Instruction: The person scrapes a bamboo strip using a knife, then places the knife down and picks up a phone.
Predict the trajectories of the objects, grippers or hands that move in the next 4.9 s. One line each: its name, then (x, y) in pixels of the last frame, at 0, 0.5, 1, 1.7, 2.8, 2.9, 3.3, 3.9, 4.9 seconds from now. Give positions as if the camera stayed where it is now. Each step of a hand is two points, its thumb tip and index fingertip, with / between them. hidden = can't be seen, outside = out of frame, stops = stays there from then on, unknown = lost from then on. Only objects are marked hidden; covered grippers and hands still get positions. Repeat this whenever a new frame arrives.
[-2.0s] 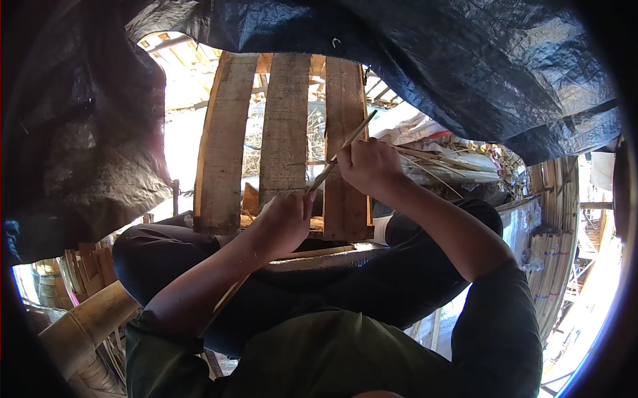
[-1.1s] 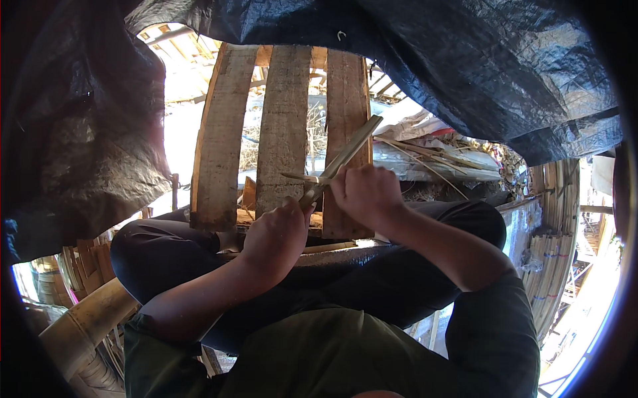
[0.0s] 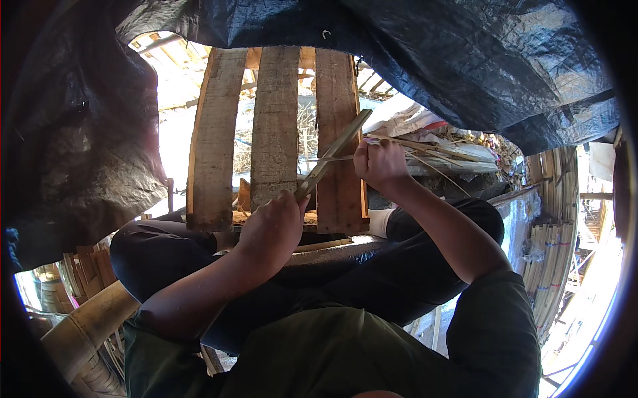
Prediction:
bamboo strip: (304, 189) (301, 189) (301, 191) (297, 195) (288, 203) (295, 206) (302, 213) stops
knife with pink handle: (345, 158) (346, 148) (357, 124) (336, 142) (301, 183) (302, 187) (305, 198) (334, 159) (335, 169)
left hand: (304, 203)/(285, 213) (300, 203)/(284, 214) (301, 204)/(284, 214) (294, 209)/(279, 218) (286, 218)/(275, 228) (288, 221)/(279, 230) (297, 227)/(291, 238) stops
right hand: (360, 144)/(371, 161) (359, 143)/(373, 155) (374, 121)/(381, 138) (358, 132)/(369, 146) (319, 192)/(333, 193) (320, 196)/(334, 196) (321, 206)/(339, 208) (340, 172)/(358, 180) (337, 176)/(356, 185)

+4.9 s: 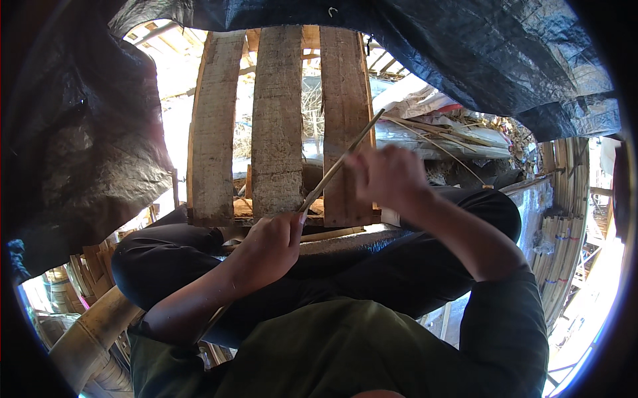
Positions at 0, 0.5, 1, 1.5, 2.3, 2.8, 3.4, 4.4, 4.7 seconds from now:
knife with pink handle: (346, 155) (338, 160) (342, 162) (327, 176) (348, 146) (373, 102) (400, 72) (336, 172) (329, 174)
left hand: (303, 221)/(296, 228) (302, 218)/(296, 224) (308, 207)/(297, 220) (307, 214)/(297, 221) (302, 216)/(293, 221) (308, 207)/(297, 213) (319, 206)/(328, 223) (302, 215)/(293, 220) (301, 217)/(291, 221)
right hand: (348, 163)/(368, 173) (347, 157)/(367, 168) (352, 162)/(365, 164) (345, 162)/(368, 176) (355, 149)/(376, 161) (364, 115)/(376, 142) (392, 85)/(401, 110) (343, 175)/(358, 168) (346, 183)/(346, 172)

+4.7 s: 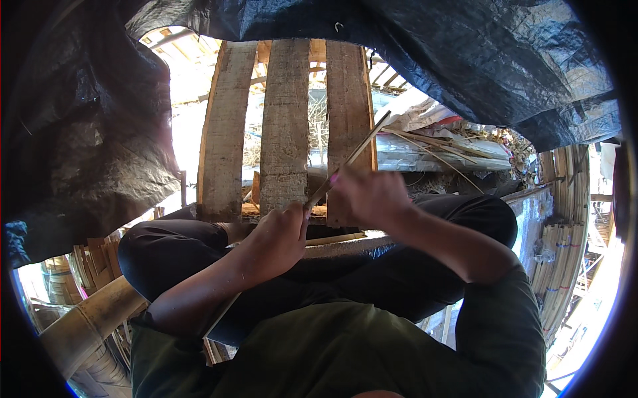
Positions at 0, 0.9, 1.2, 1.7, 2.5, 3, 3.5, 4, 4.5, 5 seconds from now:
bamboo strip: (311, 201) (310, 202) (313, 197) (308, 203) (306, 203) (306, 205) (304, 198) (298, 199) stops
knife with pink handle: (332, 178) (351, 154) (362, 142) (369, 123) (361, 139) (359, 151) (363, 156) (370, 118) (362, 137) (366, 133)
left hand: (305, 216)/(296, 220) (306, 210)/(296, 224) (310, 204)/(300, 216) (305, 211)/(295, 220) (302, 212)/(293, 223) (301, 216)/(290, 224) (298, 208)/(289, 217) stops
right hand: (348, 186)/(348, 176) (365, 161)/(366, 152) (374, 150)/(376, 145) (375, 139)/(378, 131) (371, 152)/(378, 150) (372, 156)/(373, 150) (372, 156)/(376, 155) (380, 139)/(381, 134) stops

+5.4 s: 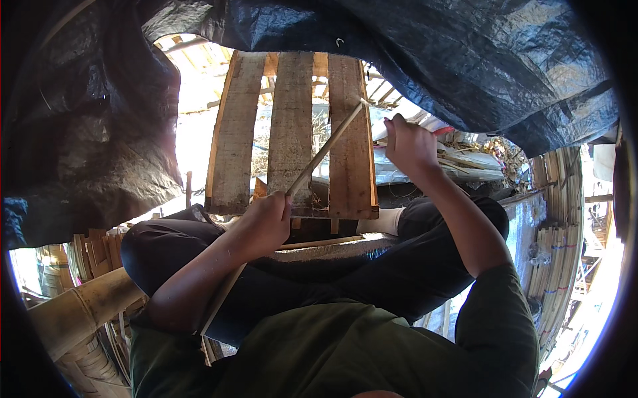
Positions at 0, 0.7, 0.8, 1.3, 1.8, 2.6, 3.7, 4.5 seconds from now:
bamboo strip: (294, 188) (304, 186) (304, 184) (306, 183) (306, 185) (305, 189) stops
knife with pink handle: (378, 112) (344, 153) (345, 151) (338, 156) (339, 148) (345, 151) (347, 148) (356, 130)
left hand: (291, 199)/(281, 209) (303, 191)/(292, 208) (304, 190)/(293, 212) (306, 189)/(294, 209) (306, 191)/(295, 208) (303, 197)/(293, 210) (299, 200)/(289, 216) (297, 199)/(289, 215)
right hand: (385, 129)/(391, 131) (353, 160)/(357, 150) (355, 159)/(357, 149) (346, 161)/(357, 154) (347, 158)/(356, 152) (356, 160)/(359, 153) (354, 159)/(358, 152) (364, 144)/(367, 138)

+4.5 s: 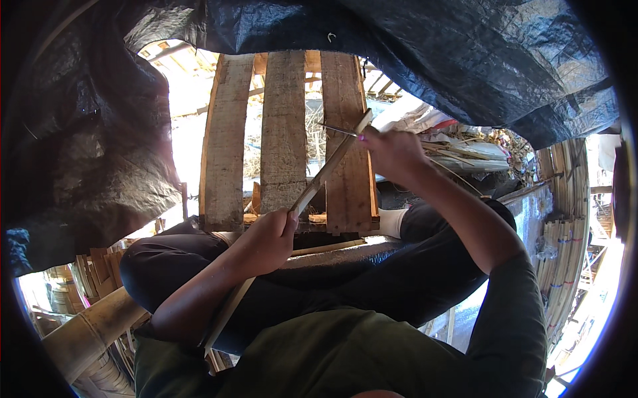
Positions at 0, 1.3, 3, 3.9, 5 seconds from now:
knife with pink handle: (355, 135) (365, 122) (365, 126) (369, 121) (337, 152)
right hand: (363, 150)/(366, 144) (379, 138)/(374, 129) (378, 136)/(374, 128) (378, 134)/(378, 127) (343, 166)/(350, 158)

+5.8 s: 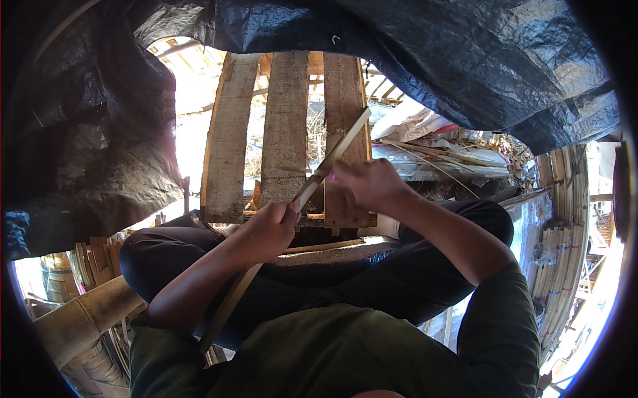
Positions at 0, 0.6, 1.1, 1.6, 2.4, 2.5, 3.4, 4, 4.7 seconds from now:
bamboo strip: (300, 199) (301, 201) (302, 200) (301, 203) (302, 204) (301, 205) (299, 209) (295, 214) (293, 211)
knife with pink handle: (327, 175) (334, 165) (352, 138) (332, 171) (362, 132) (348, 155) (364, 126) (369, 123) (404, 111)
left hand: (299, 204)/(295, 223) (297, 207)/(294, 228) (298, 207)/(295, 229) (298, 210)/(293, 230) (298, 212)/(292, 234) (296, 211)/(290, 232) (294, 220)/(289, 239) (289, 222)/(284, 240) (283, 221)/(278, 241)
right hand: (344, 173)/(347, 162) (349, 165)/(357, 158) (356, 149)/(365, 141) (355, 164)/(358, 154) (372, 144)/(372, 137) (362, 157)/(364, 150) (371, 139)/(374, 131) (376, 143)/(377, 137) (406, 120)/(411, 118)

